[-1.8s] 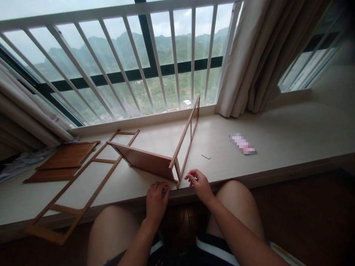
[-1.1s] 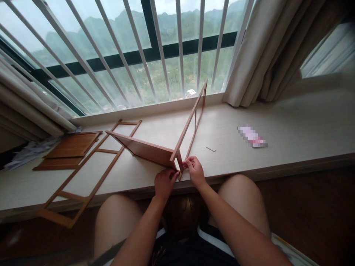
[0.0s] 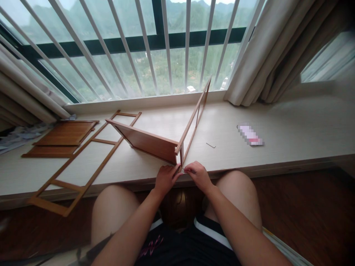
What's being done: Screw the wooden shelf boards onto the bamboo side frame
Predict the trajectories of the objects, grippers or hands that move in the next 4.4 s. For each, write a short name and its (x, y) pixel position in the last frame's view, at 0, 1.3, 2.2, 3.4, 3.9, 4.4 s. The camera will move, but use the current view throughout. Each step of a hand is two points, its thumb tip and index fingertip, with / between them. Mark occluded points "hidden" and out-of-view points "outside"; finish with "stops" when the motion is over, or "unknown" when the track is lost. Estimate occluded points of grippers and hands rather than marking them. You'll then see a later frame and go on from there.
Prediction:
bamboo side frame with attached shelf board: (178, 144) (178, 144) (179, 155) (177, 153) (176, 156) (176, 156)
left hand: (181, 175)/(180, 165) (181, 175)/(179, 166) (175, 183)/(179, 187) (178, 174)/(184, 179) outside/(140, 264) (129, 240)/(133, 230)
right hand: (186, 171)/(185, 173) (184, 168)/(183, 170) (185, 174)/(183, 179) (183, 171)/(184, 181) outside unknown

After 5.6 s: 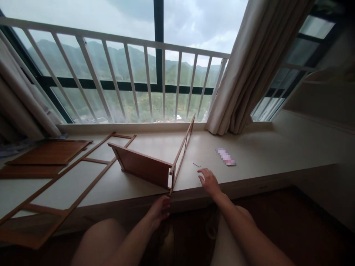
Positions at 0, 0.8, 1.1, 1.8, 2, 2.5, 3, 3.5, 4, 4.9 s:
metal hex key: (196, 165) (196, 168) (195, 170) (196, 170) (196, 168) (194, 171) (180, 205) (178, 208) (184, 196) (180, 198)
left hand: (168, 197)/(169, 198) (172, 196)/(171, 200) (173, 196)/(171, 202) (169, 210)/(166, 220) (173, 225)/(170, 232) (179, 227)/(174, 237) (180, 203)/(180, 212) (174, 203)/(172, 213) (177, 211)/(176, 213) (173, 193)/(175, 196)
right hand: (201, 176)/(198, 173) (196, 169)/(196, 168) (196, 170)/(198, 172) (196, 171)/(198, 173) (197, 169)/(197, 170) (193, 170)/(193, 170) (184, 208)/(184, 209) (182, 211)/(181, 211) (185, 199)/(183, 200) (183, 200)/(180, 199)

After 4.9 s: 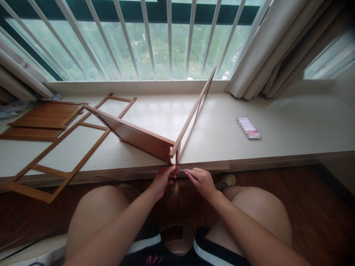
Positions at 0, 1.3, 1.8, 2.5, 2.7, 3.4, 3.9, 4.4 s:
right hand: (188, 173)/(184, 172) (189, 174)/(184, 171) (188, 174)/(185, 173) (187, 168)/(188, 178) stops

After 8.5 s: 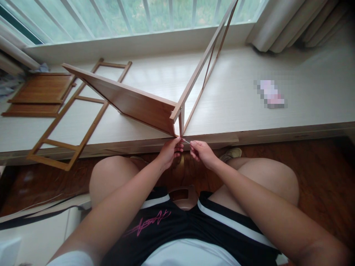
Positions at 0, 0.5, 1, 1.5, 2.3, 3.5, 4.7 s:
left hand: (181, 138)/(184, 142) (181, 137)/(184, 142) (181, 137)/(185, 142) (181, 137)/(184, 141) (180, 137)/(184, 142) (180, 137)/(184, 142) (114, 190)/(111, 208)

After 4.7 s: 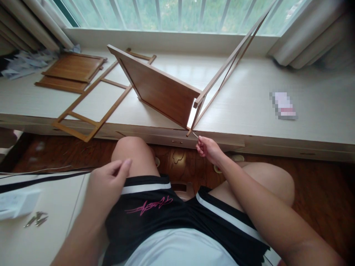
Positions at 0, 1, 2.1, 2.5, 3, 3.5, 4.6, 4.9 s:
left hand: (131, 160)/(126, 176) (192, 130)/(193, 135) (191, 130)/(195, 135) (190, 130)/(195, 133) (191, 130)/(196, 135) stops

